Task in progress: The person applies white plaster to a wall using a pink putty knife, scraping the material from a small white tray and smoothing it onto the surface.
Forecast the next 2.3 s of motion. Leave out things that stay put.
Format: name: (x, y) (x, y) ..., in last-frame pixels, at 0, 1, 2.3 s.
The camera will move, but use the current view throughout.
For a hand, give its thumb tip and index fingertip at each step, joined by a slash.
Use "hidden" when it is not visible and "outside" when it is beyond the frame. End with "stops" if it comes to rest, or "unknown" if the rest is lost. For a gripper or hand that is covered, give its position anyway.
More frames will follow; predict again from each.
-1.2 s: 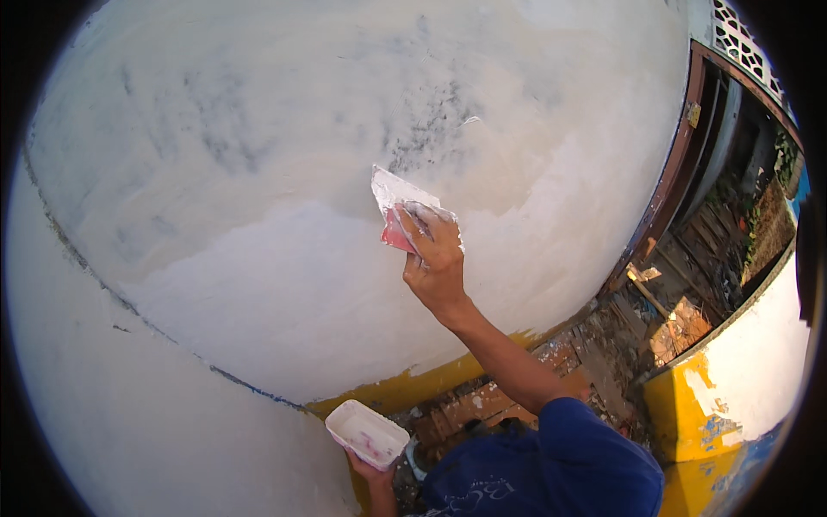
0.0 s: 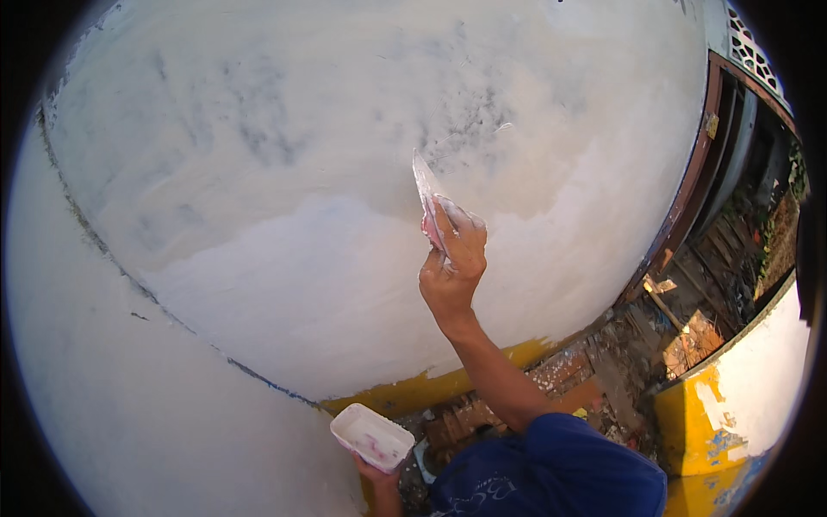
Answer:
pink putty knife: (429, 204) (415, 202) (423, 220)
right hand: (437, 246)/(432, 199) (423, 237)/(418, 191) (426, 263)/(417, 220)

